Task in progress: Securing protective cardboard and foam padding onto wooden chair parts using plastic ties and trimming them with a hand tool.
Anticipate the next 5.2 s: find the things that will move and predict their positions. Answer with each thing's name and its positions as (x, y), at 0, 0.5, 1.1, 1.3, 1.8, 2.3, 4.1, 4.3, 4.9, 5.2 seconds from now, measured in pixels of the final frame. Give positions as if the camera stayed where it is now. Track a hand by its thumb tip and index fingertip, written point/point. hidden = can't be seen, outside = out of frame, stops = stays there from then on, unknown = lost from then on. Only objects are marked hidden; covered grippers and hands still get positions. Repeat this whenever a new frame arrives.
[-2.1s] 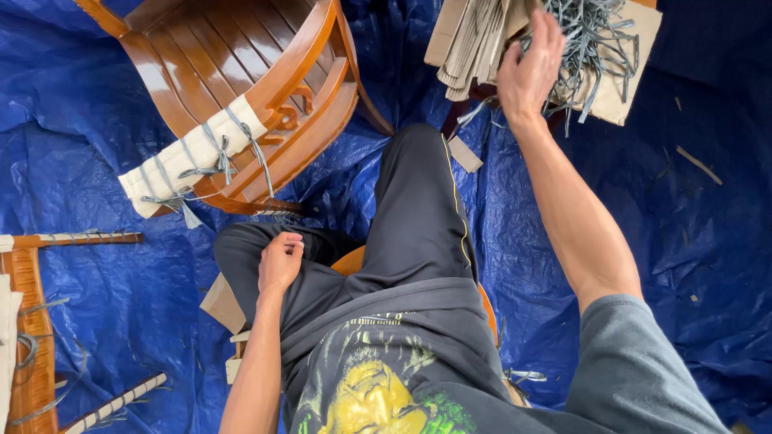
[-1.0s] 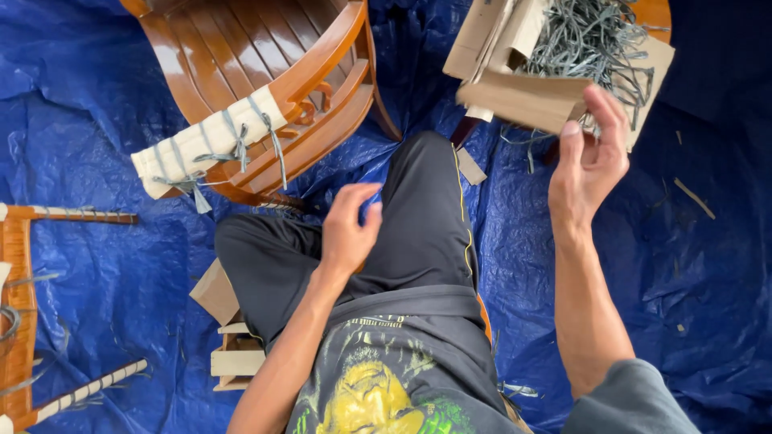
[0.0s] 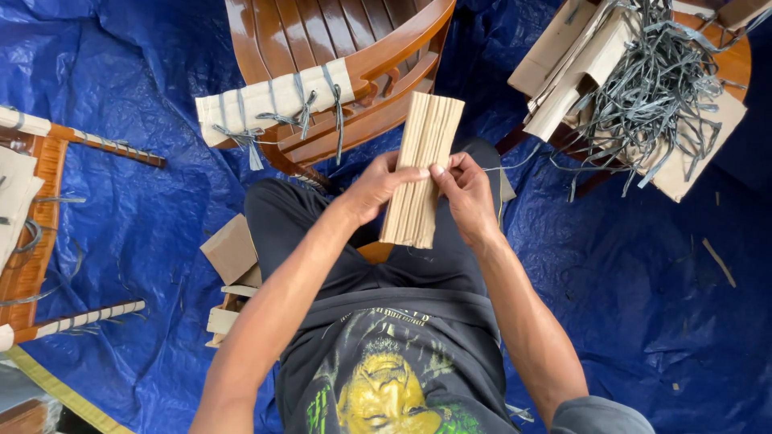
creased brown cardboard strip: (422, 170) (384, 66) (376, 51) (373, 49) (379, 43) (378, 43) (379, 53) (375, 57) (371, 56) (376, 49)
thin grey plastic tie: (513, 165) (513, 165) (513, 165) (513, 165) (513, 165) (537, 202) hidden hidden hidden hidden
grey plastic tie: hidden hidden hidden hidden hidden hidden hidden (696, 115) (731, 74) (757, 42)
left hand: (420, 171)/(427, 156) (382, 60)/(376, 4) (404, 64)/(380, 28) (394, 52)/(379, 32) (400, 47)/(383, 27) (402, 48)/(382, 30) (404, 62)/(381, 44) (398, 63)/(376, 43) (396, 63)/(371, 45) (408, 51)/(383, 36)
right hand: (436, 166)/(441, 169) (411, 80)/(406, 89) (400, 57)/(394, 64) (408, 65)/(411, 64) (518, 166)/(519, 172) (531, 206)/(513, 208) unknown

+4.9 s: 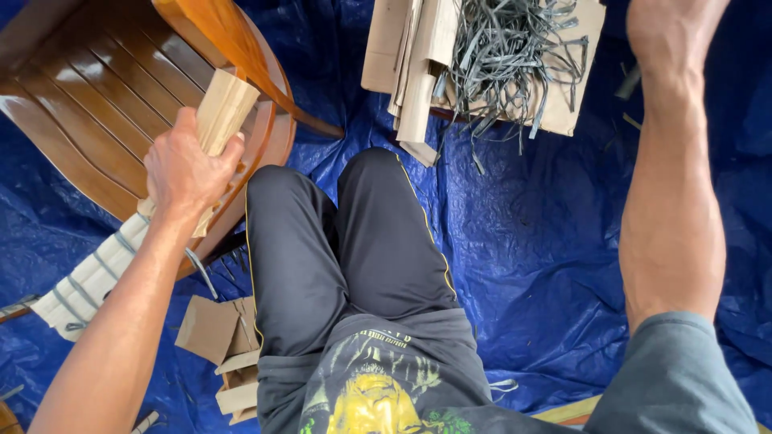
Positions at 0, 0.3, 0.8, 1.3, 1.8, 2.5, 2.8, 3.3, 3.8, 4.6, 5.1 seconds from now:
creased brown cardboard strip: (207, 142) (203, 138) (211, 131) (218, 129) (226, 136) (203, 145) (195, 149) (175, 157) (158, 155) (121, 180) (121, 180)
grey plastic tie: (574, 5) outside (301, 162) (287, 169) (286, 164) (205, 100) (235, 101) (240, 93) (222, 88) (195, 84) (240, 109)
left hand: (239, 136)/(201, 129) (243, 123)/(207, 116) (249, 115)/(218, 104) (257, 118)/(221, 104) (246, 88)/(224, 95) (207, 67)/(205, 82) (217, 83)/(215, 84) (210, 86)/(209, 83) (205, 88)/(198, 73) (131, 80)/(127, 53) (211, 81)/(211, 85)

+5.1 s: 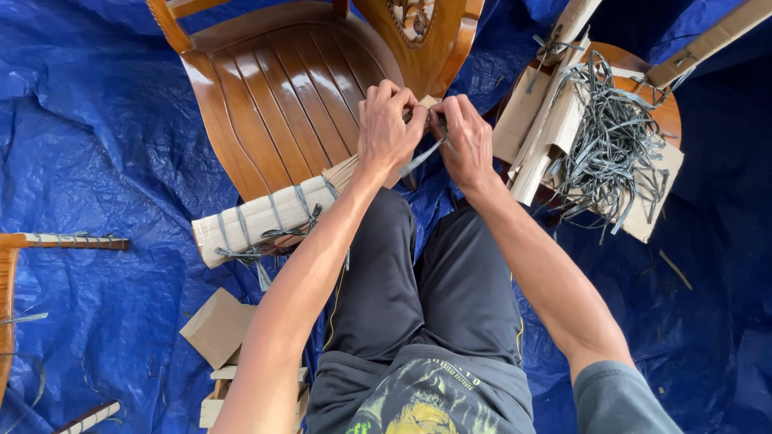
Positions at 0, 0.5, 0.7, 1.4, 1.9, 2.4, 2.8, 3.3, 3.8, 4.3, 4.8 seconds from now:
grey plastic tie: (431, 133) (442, 136) (437, 127) (425, 112) (433, 105) (440, 107) (437, 111) (428, 115) (429, 126) (430, 123) (435, 132)
left hand: (423, 107)/(416, 109) (433, 104)/(426, 106) (420, 98)/(411, 99) (420, 106)/(409, 106) (431, 117)/(425, 113) (425, 111)/(435, 94) (425, 127)/(422, 113) (390, 106)/(396, 115) (411, 111)/(417, 101) (423, 126)/(420, 120) (419, 122)/(430, 110)
right hand: (434, 119)/(439, 112) (436, 120)/(440, 116) (437, 124)/(444, 125) (449, 120)/(445, 126) (434, 107)/(433, 113) (432, 113)/(426, 116) (434, 111)/(431, 126) (438, 112)/(429, 124) (433, 128)/(428, 125) (433, 129)/(433, 116) (431, 129)/(439, 121)

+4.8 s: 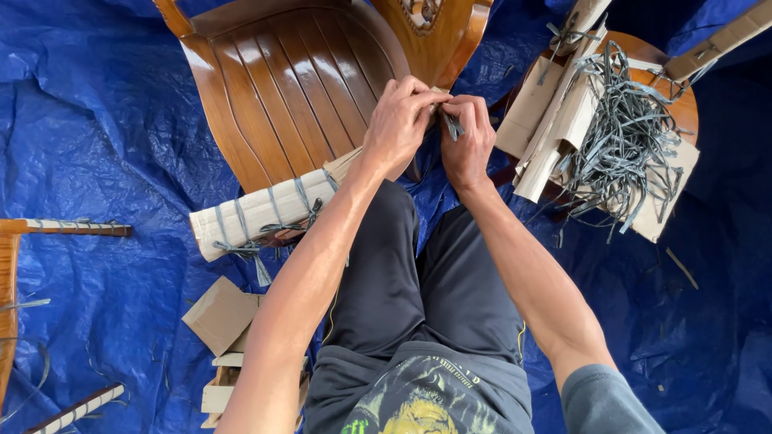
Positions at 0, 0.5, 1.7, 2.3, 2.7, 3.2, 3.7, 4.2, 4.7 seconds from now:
creased brown cardboard strip: (386, 133) (386, 133) (386, 133) (386, 133) (386, 133) (386, 133) (386, 133) (422, 89) (433, 98)
grey plastic tie: (446, 117) (436, 117) (463, 133) (455, 146) (472, 139) (459, 152) (464, 110) (473, 65) (473, 65)
grey plastic tie: hidden hidden hidden (504, 264) (505, 257) (506, 248) (508, 235) (499, 191) (431, 148)
left hand: (429, 106)/(442, 94) (420, 100)/(417, 96) (445, 107)/(449, 99) (438, 128)/(438, 121) (444, 127)/(440, 115) (433, 137)/(429, 128) (451, 92)/(449, 82) (432, 122)/(415, 80) (434, 94)/(403, 94)
right hand: (442, 113)/(450, 106) (445, 120)/(452, 120) (633, 262)/(630, 263) (493, 273)/(501, 270) (488, 254)/(494, 251) (500, 260)/(503, 257) (516, 244)/(512, 245) (496, 187)/(494, 193) (419, 133)/(412, 139)

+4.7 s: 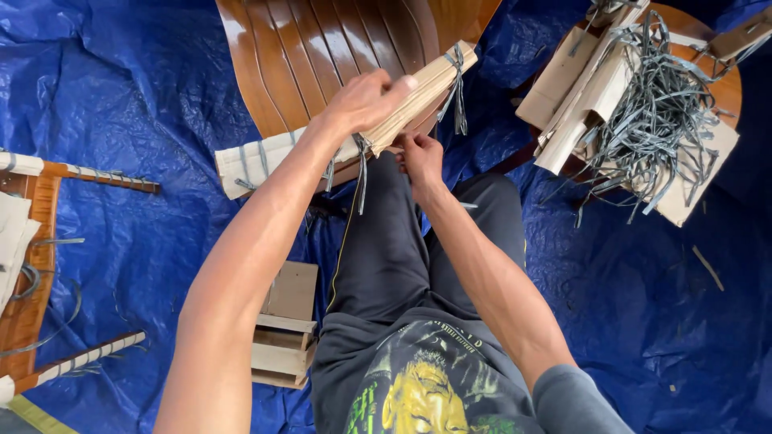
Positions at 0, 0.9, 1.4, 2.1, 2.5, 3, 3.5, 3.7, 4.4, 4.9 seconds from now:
grey plastic tie: (416, 151) (394, 112) (406, 99) (397, 100) (395, 94) (406, 110) (398, 100) (396, 97) (413, 106) (417, 105)
left hand: (412, 92)/(386, 89) (379, 68)/(369, 42) (384, 86)/(382, 78) (399, 95)/(398, 88) (384, 92)/(390, 94) (404, 89)/(387, 107) (388, 75)/(384, 80) (391, 63)/(391, 66) (400, 100)/(395, 92) (406, 106)/(399, 100)
right hand: (403, 133)/(396, 139) (414, 137)/(409, 133) (409, 103)/(403, 97) (389, 102)/(389, 97) (396, 101)/(396, 92) (401, 110)/(405, 102) (408, 124)/(410, 129) (408, 131)/(407, 137) (421, 119)/(420, 128) (397, 113)/(402, 110)

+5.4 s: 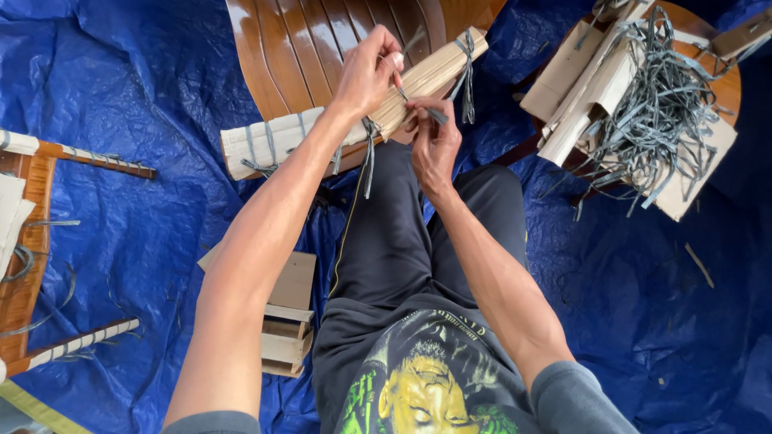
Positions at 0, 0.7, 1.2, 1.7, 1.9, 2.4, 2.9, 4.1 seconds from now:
left hand: (398, 59)/(392, 61) (424, 91)/(419, 86) (397, 103)/(403, 95) (403, 106)/(398, 97) (403, 107)/(397, 97) (395, 97)/(386, 73) (404, 113)/(394, 107) (399, 118)/(388, 109)
right hand: (420, 108)/(411, 106) (409, 101)/(411, 98) (413, 95)/(418, 99) (414, 99)/(415, 97) (411, 104)/(411, 96) (417, 105)/(415, 113) (418, 106)/(421, 118) (427, 94)/(436, 103)

